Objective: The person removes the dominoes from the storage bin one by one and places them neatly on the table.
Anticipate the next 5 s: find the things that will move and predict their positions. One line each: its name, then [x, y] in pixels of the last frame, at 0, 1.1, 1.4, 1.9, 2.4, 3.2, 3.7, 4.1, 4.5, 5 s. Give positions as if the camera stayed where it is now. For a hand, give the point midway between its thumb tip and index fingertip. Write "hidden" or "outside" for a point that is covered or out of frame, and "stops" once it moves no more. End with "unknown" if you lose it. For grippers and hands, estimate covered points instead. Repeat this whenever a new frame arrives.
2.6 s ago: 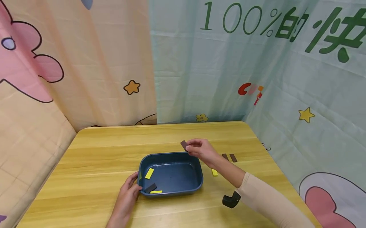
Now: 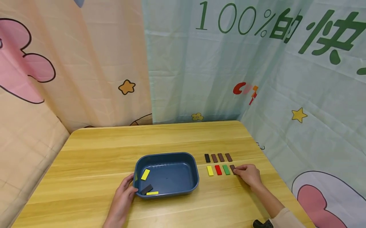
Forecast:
yellow domino: [145, 175] [145, 175] [145, 175] [145, 175] [145, 175] [145, 175] [147, 178] [150, 178] [151, 175] [155, 164]
right hand: [234, 172] [208, 156] [192, 155] [169, 159] [155, 161] [142, 177] [143, 181] [146, 182] [145, 178] [148, 165]

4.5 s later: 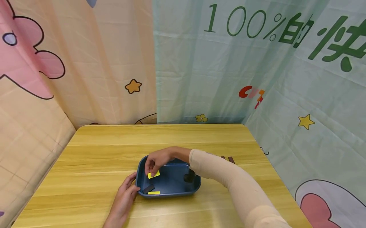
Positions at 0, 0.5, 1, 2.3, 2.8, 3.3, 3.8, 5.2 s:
yellow domino: [153, 174] [157, 164] [172, 155] [209, 169] [215, 180] [215, 188] stops
right hand: [147, 177] [151, 165] [167, 155] [207, 167] [213, 177] [213, 187] [214, 188] [178, 165]

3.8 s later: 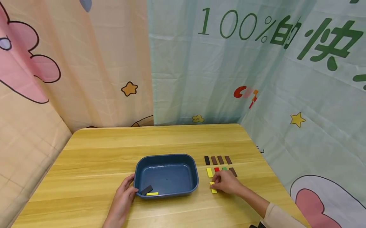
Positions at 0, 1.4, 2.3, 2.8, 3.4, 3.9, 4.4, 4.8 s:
black domino: [146, 190] [146, 190] [146, 190] [146, 190] [146, 190] [146, 186] [148, 176] [153, 170]
right hand: [211, 187] [175, 164] [150, 172] [146, 186] [144, 192] [145, 189] [146, 178] [152, 172]

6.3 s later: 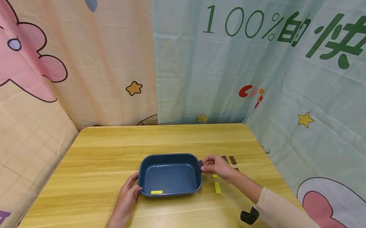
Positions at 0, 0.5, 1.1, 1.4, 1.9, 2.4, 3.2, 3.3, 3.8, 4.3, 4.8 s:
black domino: [201, 165] [217, 176] [224, 187] stops
right hand: [201, 167] [217, 179] [225, 187] [225, 188] [226, 182] [210, 171] [170, 169] [166, 170] [153, 183] [151, 194] [152, 193]

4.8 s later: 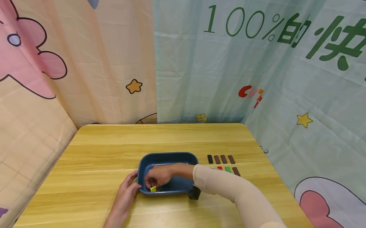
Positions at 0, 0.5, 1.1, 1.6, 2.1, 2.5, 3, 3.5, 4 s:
yellow domino: [154, 188] [164, 179] [178, 168] [199, 168] [220, 176] [230, 182] [234, 183] stops
right hand: [151, 191] [159, 181] [176, 169] [197, 168] [218, 175] [228, 180] [233, 183] stops

